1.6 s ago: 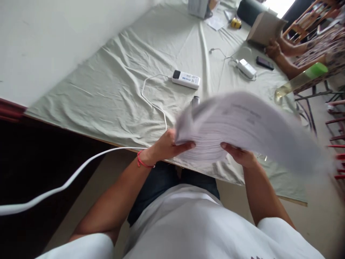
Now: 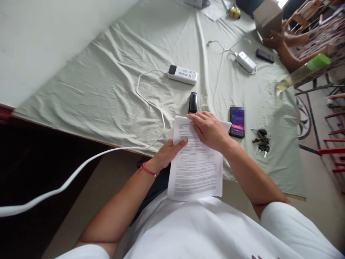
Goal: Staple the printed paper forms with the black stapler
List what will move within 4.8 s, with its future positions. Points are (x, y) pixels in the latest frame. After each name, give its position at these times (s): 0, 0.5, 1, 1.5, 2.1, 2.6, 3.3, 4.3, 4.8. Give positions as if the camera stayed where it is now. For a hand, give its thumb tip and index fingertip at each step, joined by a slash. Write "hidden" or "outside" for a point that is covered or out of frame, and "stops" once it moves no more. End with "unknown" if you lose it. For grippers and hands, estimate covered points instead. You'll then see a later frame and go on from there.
stack of printed paper forms: (197, 158) (198, 154) (198, 152) (197, 147) (197, 145) (197, 150) (200, 149) (202, 152) (201, 149)
left hand: (190, 139)/(194, 141) (189, 117)/(189, 123) (188, 115)/(188, 125) (184, 109)/(185, 117) (179, 110)/(179, 117) (180, 113)/(180, 116) (181, 113)/(183, 115) (180, 116)/(180, 121) (181, 113)/(183, 117)
right hand: (192, 122)/(184, 117) (193, 115)/(185, 110) (187, 117)/(180, 113) (215, 116)/(218, 107) (215, 123)/(209, 125) (211, 126)/(207, 131) (216, 121)/(213, 129) (217, 124)/(216, 132) (218, 122)/(218, 130)

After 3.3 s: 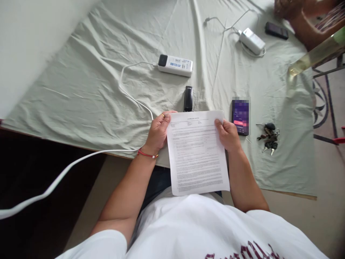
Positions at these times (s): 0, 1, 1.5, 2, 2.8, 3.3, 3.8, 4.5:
stack of printed paper forms: (197, 152) (200, 154) (199, 150) (202, 149) (203, 151) (200, 156) (196, 138) (190, 129)
black stapler: (188, 99) (188, 99) (188, 99) (188, 99) (188, 98) (189, 103) (196, 92) hidden
left hand: (173, 113)/(176, 114) (175, 115)/(174, 121) (176, 111)/(178, 116) (178, 108)/(179, 107) (182, 114)/(193, 111) (178, 109)/(179, 99) (159, 92)/(174, 106) (170, 100)/(163, 102)
right hand: (215, 120)/(212, 127) (216, 122)/(216, 131) (218, 120)/(218, 128) (222, 120)/(219, 126) (221, 120)/(219, 127) (214, 122)/(211, 130) (228, 116)/(222, 115) (213, 121)/(215, 115)

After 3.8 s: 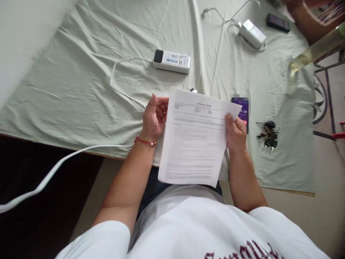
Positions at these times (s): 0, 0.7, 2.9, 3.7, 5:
stack of printed paper forms: (195, 139) (189, 129) (202, 123) (201, 125) (200, 126)
left hand: (155, 92)/(171, 106) (167, 100)/(160, 102) (167, 100)/(165, 100) unknown
right hand: (228, 115)/(221, 114) (212, 121)/(214, 114) (233, 114)/(237, 116) (229, 113)/(233, 120) (233, 111)/(238, 112)

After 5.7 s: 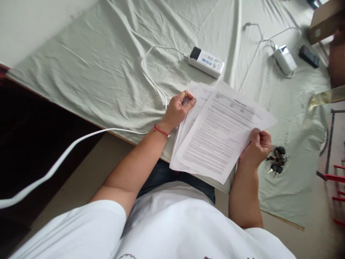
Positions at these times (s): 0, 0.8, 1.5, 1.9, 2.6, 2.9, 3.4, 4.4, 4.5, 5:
stack of printed paper forms: (217, 133) (215, 133) (209, 134) (206, 132) (205, 131) (205, 131) (205, 131) (207, 127) stops
left hand: (198, 100)/(192, 102) (198, 97)/(191, 103) (203, 101)/(197, 101) (200, 98)/(196, 98) (197, 95)/(194, 97) (198, 95)/(194, 96) (197, 95)/(194, 95) (192, 89)/(185, 101) (194, 91)/(184, 101) (190, 87)/(185, 100)
right hand: (257, 129)/(256, 133) (252, 128)/(251, 133) (245, 127)/(247, 125) (240, 127)/(242, 126) (238, 128)/(234, 131) (239, 128)/(235, 131) (240, 128)/(235, 131) (236, 128)/(235, 131) stops

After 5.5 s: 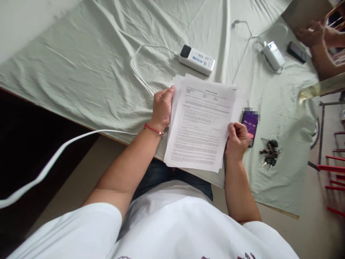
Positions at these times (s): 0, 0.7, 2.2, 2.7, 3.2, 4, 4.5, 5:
stack of printed paper forms: (200, 123) (203, 126) (201, 124) (201, 124) (201, 124) (199, 124) (200, 125) (209, 119)
left hand: (175, 83)/(172, 99) (185, 90)/(180, 93) (185, 87)/(180, 89) (181, 89)/(176, 94) (181, 89)/(177, 92) (181, 86)/(178, 89) stops
right hand: (231, 124)/(231, 125) (231, 124)/(229, 125) (229, 124)/(228, 127) (229, 124)/(227, 127) (229, 124)/(228, 127) (228, 124)/(227, 127) (227, 124)/(227, 126) (241, 123)/(240, 129)

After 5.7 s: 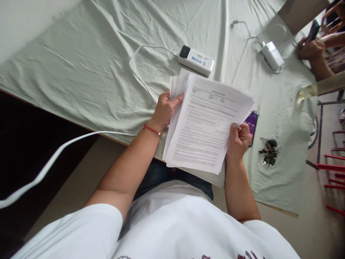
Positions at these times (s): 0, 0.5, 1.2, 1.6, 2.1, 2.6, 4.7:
stack of printed paper forms: (205, 123) (209, 121) (208, 122) (206, 122) (212, 120) (204, 125) (239, 137)
left hand: (187, 92)/(185, 95) (189, 95)/(184, 93) (185, 90)/(183, 94) (189, 93)/(185, 92) (186, 90)/(184, 91) (193, 100)/(189, 98) (192, 154)/(192, 137)
right hand: (235, 123)/(235, 128) (242, 122)/(239, 129) (240, 123)/(236, 134) (239, 123)/(237, 135) (249, 123)/(245, 132) (233, 125)/(231, 132) (227, 147)/(235, 133)

